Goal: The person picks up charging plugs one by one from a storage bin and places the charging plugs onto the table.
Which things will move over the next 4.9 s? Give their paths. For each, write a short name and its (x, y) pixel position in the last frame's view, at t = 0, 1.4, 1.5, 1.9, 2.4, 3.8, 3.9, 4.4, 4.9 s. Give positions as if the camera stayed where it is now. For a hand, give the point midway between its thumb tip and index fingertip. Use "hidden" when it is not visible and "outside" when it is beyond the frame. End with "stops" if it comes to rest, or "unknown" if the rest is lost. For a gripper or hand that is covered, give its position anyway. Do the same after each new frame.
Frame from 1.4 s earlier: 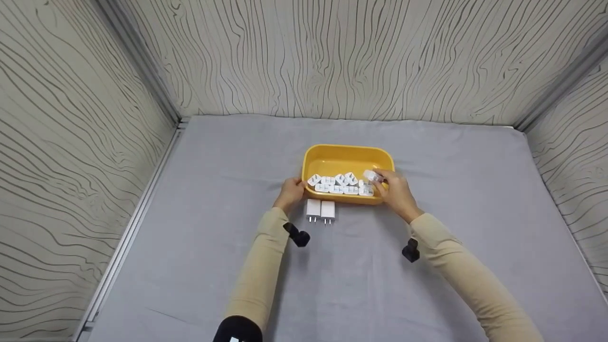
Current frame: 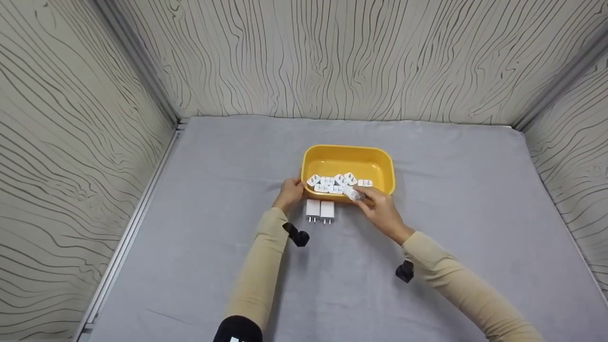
white charging plug: (352, 194) (344, 212) stops
right hand: (360, 203) (354, 221) (353, 221) (350, 220) (347, 221) (347, 225) (347, 225) (347, 227) (348, 231)

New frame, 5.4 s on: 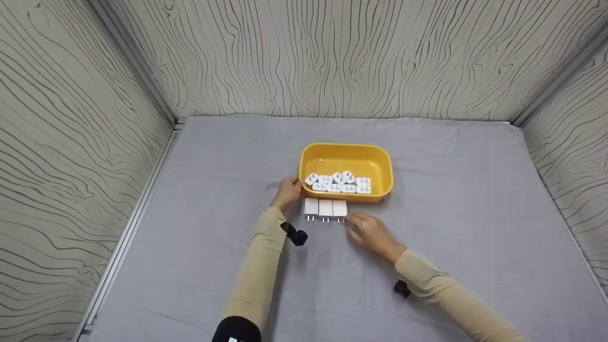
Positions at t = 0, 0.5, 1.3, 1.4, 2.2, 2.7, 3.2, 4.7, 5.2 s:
right hand: (353, 231) (359, 228) (368, 215) (369, 213) (377, 198) (376, 194) (376, 188) (369, 189) (370, 190)

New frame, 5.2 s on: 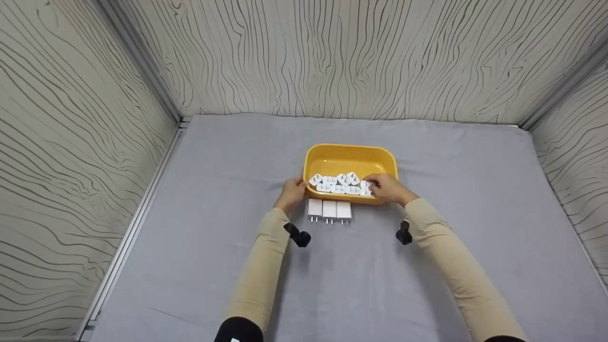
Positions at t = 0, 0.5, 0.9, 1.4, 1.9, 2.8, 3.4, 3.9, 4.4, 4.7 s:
white charging plug: (366, 184) (367, 185) (367, 184) (368, 184) (374, 184) (377, 188) (372, 193) (368, 200) (361, 209) (359, 213)
right hand: (374, 192) (373, 194) (374, 194) (375, 194) (382, 192) (385, 197) (382, 203) (378, 211) (371, 221) (370, 225)

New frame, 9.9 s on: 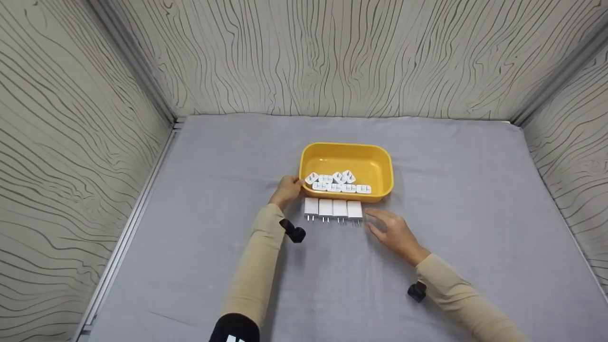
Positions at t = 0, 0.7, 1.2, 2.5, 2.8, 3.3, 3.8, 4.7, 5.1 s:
right hand: (375, 227) (376, 209) (374, 200) (369, 194) (368, 197) stops

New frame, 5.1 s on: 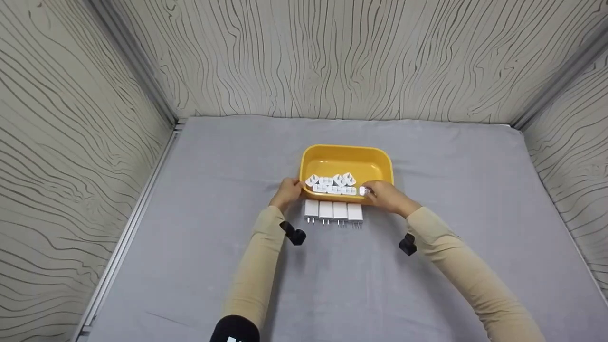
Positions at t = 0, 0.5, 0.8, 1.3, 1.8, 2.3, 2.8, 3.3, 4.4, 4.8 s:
white charging plug: (364, 191) (367, 192) (369, 196) (371, 198) (371, 206) (369, 213) stops
right hand: (371, 201) (374, 201) (376, 203) (380, 207) (380, 215) (379, 223) (379, 225) (378, 225) (376, 231) (373, 231)

